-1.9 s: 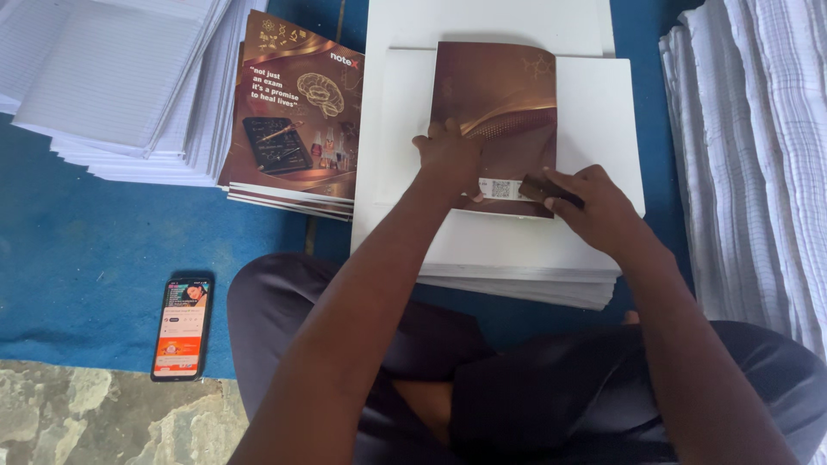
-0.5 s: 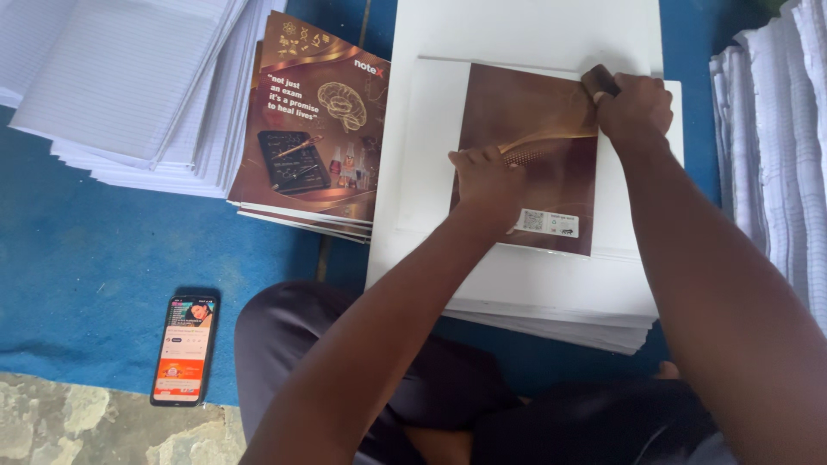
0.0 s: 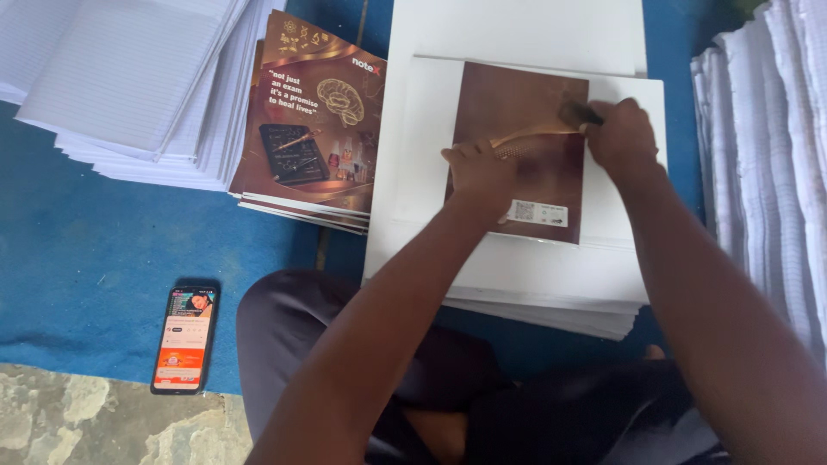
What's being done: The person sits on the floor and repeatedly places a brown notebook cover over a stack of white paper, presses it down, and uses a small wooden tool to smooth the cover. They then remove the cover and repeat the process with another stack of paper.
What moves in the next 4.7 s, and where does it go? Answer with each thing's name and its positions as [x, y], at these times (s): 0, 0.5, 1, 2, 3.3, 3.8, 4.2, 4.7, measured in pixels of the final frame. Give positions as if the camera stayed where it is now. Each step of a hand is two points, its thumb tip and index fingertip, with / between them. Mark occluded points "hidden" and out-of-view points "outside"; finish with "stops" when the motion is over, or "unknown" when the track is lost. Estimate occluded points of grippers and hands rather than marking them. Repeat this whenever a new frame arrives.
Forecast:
brown notebook: [519, 151] [525, 150] [521, 148] [527, 146] [324, 103] [314, 104] [313, 107] [323, 119]
small wooden smoothing tool: [585, 115] [585, 236] [593, 273] [634, 306] stops
left hand: [499, 210]/[499, 168] [500, 214]/[501, 165] [498, 218]/[498, 168] [515, 225]/[518, 178] [310, 153]/[318, 153] [298, 166]/[313, 166] [325, 183]/[301, 174] [310, 184]/[278, 191]
right hand: [584, 127]/[590, 104] [574, 223]/[572, 198] [569, 254]/[571, 242] [584, 216]/[591, 239] [580, 207]/[573, 219] [580, 209]/[575, 217] [581, 209]/[575, 217] [595, 209]/[597, 210]

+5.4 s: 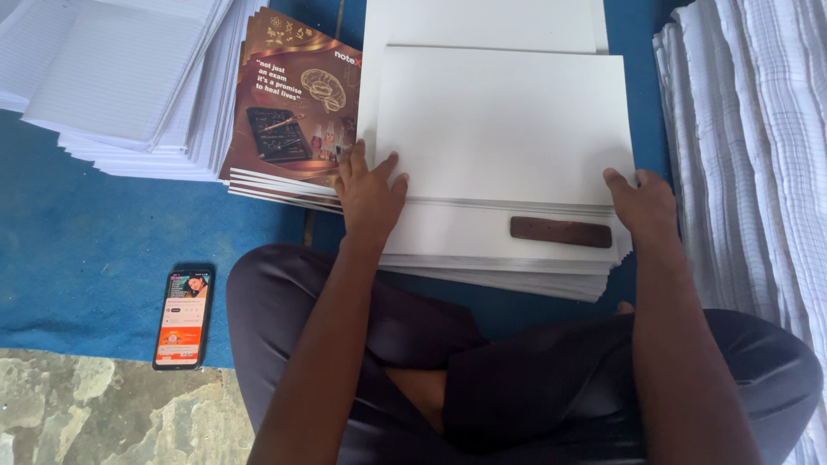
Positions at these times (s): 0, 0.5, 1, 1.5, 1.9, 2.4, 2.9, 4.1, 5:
dark blue cover sheet with white inside: [504, 127] [512, 122] [508, 121] [537, 125] [549, 125] [539, 107] [513, 98] [491, 112] [485, 120]
left hand: [406, 179]/[395, 155] [404, 168]/[390, 150] [369, 147]/[368, 142] [410, 169]/[398, 150] [429, 171]/[416, 152] [433, 177]/[421, 159] [442, 165]/[452, 156] [441, 144]/[421, 132] [421, 142]/[413, 134]
right hand: [608, 174]/[642, 177] [643, 161]/[655, 152] [651, 168]/[652, 163] [676, 145]/[677, 143] [628, 146]/[645, 127] [535, 187]/[533, 148] [485, 203]/[474, 168] [501, 124]/[532, 81] [483, 138]/[517, 91]

